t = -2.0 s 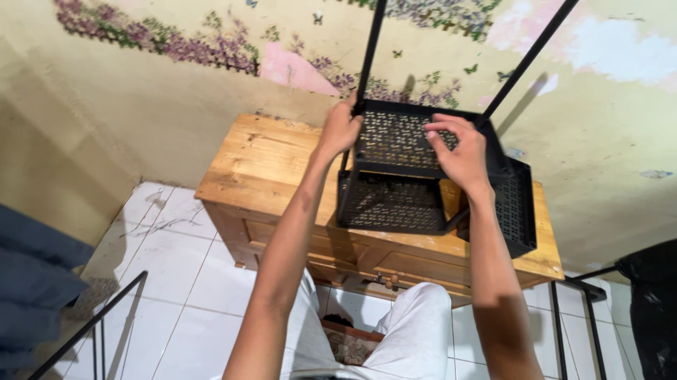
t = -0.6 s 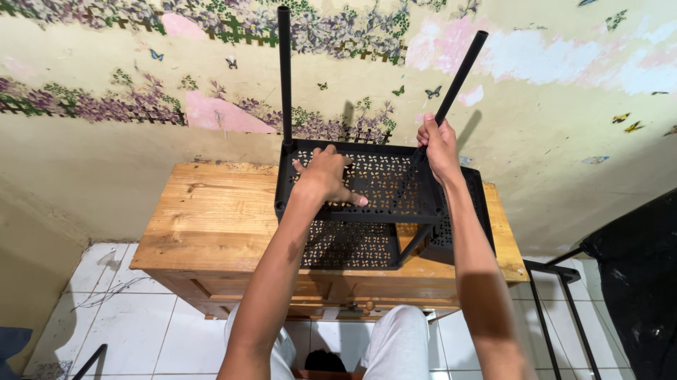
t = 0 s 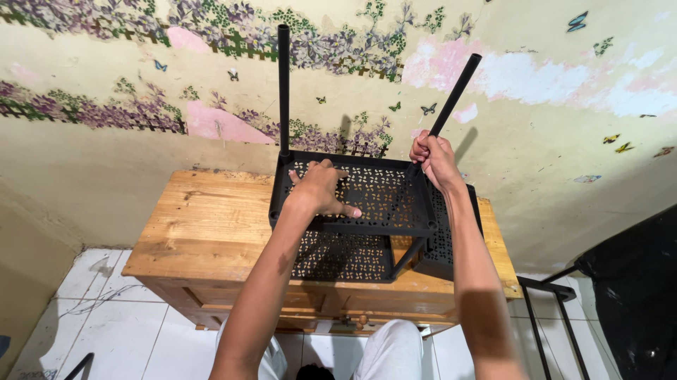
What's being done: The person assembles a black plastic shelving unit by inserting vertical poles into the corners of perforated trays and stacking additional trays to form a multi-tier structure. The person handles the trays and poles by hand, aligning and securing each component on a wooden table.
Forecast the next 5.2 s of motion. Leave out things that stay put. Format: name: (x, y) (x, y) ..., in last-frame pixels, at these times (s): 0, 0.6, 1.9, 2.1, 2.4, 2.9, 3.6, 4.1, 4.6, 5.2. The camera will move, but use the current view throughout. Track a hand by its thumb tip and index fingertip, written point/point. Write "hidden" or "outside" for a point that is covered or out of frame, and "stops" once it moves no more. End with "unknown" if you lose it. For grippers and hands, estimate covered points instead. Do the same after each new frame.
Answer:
left hand: (357, 222)/(344, 174) (385, 222)/(380, 169) (383, 214)/(376, 171) (374, 201)/(368, 169) (330, 194)/(322, 191) (310, 135)/(295, 134) (302, 136)/(289, 141) (328, 179)/(298, 136) (410, 205)/(412, 180) (407, 221)/(421, 210)
right hand: (422, 137)/(426, 146) (420, 128)/(421, 148) (400, 161)/(429, 134) (359, 169)/(369, 140) (335, 183)/(353, 157) (332, 193)/(351, 161) (331, 194)/(350, 162) (337, 189)/(351, 159) (422, 192)/(422, 184) (452, 237)/(451, 232)

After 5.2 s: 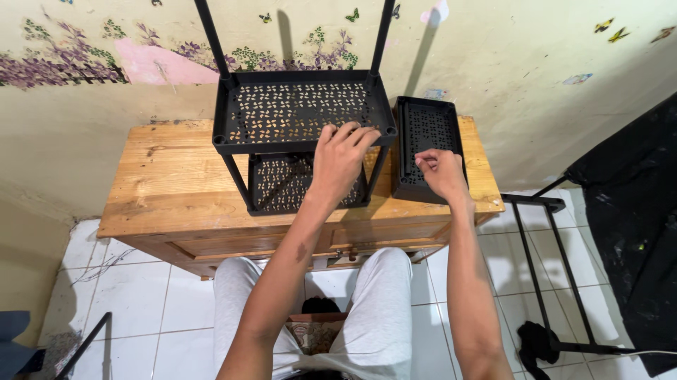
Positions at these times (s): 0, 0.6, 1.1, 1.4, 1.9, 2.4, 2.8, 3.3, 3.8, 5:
black plastic pole: (406, 139) (406, 139) (406, 139) (409, 134) (418, 145) (458, 114) (421, 74) (443, 33) (415, 39) (418, 58)
left hand: (362, 145)/(375, 131) (408, 172)/(432, 157) (398, 185)/(409, 160) (396, 183)/(406, 157) (411, 175)/(412, 154) (436, 168)/(438, 148) (409, 163)/(405, 134) (381, 124)/(384, 106) (386, 130)/(381, 122) (374, 148)/(384, 127)
right hand: (418, 160)/(418, 156) (417, 169)/(416, 166) (408, 168)/(416, 161) (407, 168)/(415, 160) (426, 169)/(432, 163) (440, 175)/(438, 157) (422, 152)/(412, 145) (403, 104)/(398, 100) (392, 107)/(390, 100) (398, 96)/(398, 80)

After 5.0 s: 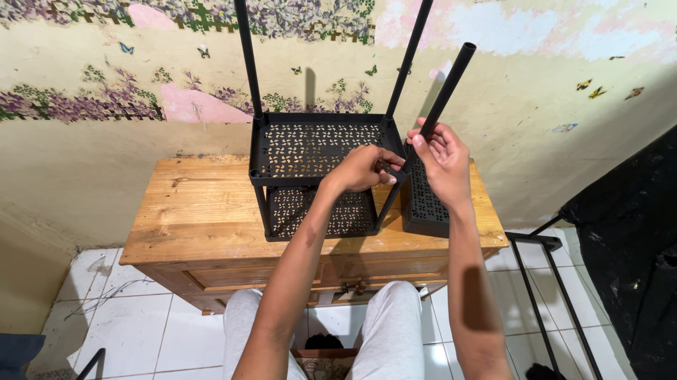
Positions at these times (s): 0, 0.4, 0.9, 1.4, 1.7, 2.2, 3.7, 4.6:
left hand: (392, 183)/(401, 164) (393, 183)/(401, 166) (393, 183)/(394, 171) (394, 181)/(401, 166) (396, 181)/(403, 169) (396, 182)/(400, 169) (375, 171)/(364, 143) (361, 175)/(370, 146)
right hand: (418, 138)/(417, 125) (415, 128)/(409, 137) (410, 126)/(414, 147) (409, 127)/(408, 141) (415, 121)/(407, 142) (408, 132)/(415, 145) (406, 134)/(415, 151) (399, 142)/(407, 162)

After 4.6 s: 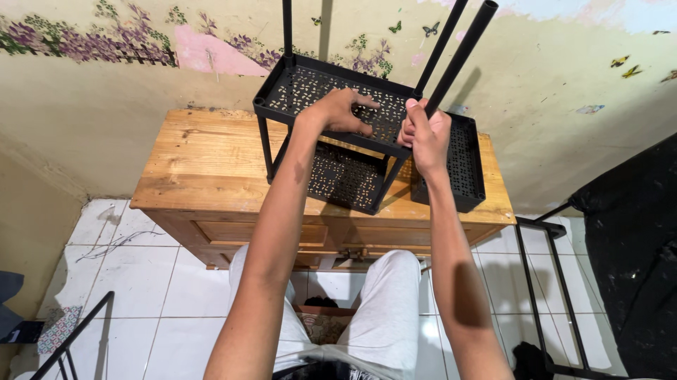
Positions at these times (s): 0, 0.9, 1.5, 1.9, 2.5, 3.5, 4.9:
left hand: (370, 136)/(382, 107) (373, 123)/(367, 111) (391, 118)/(394, 79) (388, 120)/(393, 84) (391, 112)/(388, 74) (303, 113)/(294, 106) (266, 51)/(256, 55)
right hand: (412, 101)/(418, 123) (427, 77)/(432, 63) (427, 55)/(425, 65) (425, 59)/(426, 71) (459, 76)/(455, 63) (320, 108)/(326, 97) (308, 114)/(305, 98)

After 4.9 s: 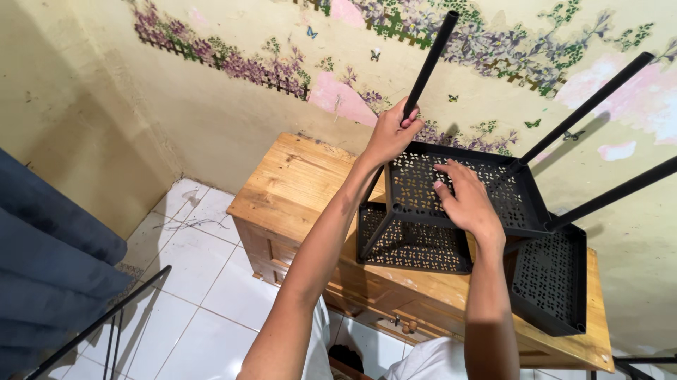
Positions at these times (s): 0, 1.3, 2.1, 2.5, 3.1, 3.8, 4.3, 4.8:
black plastic pole: hidden hidden (541, 246) (541, 246) (599, 249) (652, 241) (489, 129) (445, 131)
left hand: (423, 119)/(411, 120) (474, 200)/(474, 192) (530, 287)/(546, 274) (519, 280)/(522, 263) (543, 283)/(547, 272) (547, 293)/(557, 282) (427, 196)/(433, 177) (401, 195)/(404, 178)
right hand: (439, 184)/(438, 167) (486, 197)/(487, 206) (548, 282)/(546, 268) (525, 270)/(521, 269) (554, 282)/(547, 276) (606, 270)/(599, 246) (441, 182)/(443, 161) (410, 179)/(411, 160)

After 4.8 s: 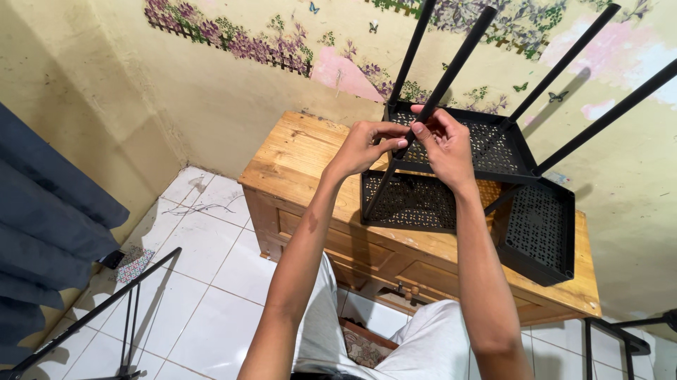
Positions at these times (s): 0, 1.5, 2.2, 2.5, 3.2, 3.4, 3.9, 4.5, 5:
black plastic shelving unit: (455, 153) (461, 156) (440, 139) (434, 133) (432, 133) stops
black plastic pole: (444, 81) (443, 91) (479, 98) (477, 102) (477, 101) (480, 102) (481, 109) (482, 105) (482, 103)
left hand: (404, 144)/(407, 130) (395, 159)/(396, 152) (418, 168)/(412, 152) (417, 171)/(407, 155) (417, 172)/(407, 158) (418, 172)/(410, 157) (416, 173)/(407, 159) (417, 173)/(407, 160) (413, 173)/(415, 165)
right hand: (413, 125)/(414, 109) (419, 118)/(415, 120) (454, 114)/(448, 144) (441, 117)/(448, 141) (437, 119)/(447, 149) (432, 122)/(450, 148) (437, 119)/(445, 146) (437, 115)/(441, 143) (462, 110)/(465, 143)

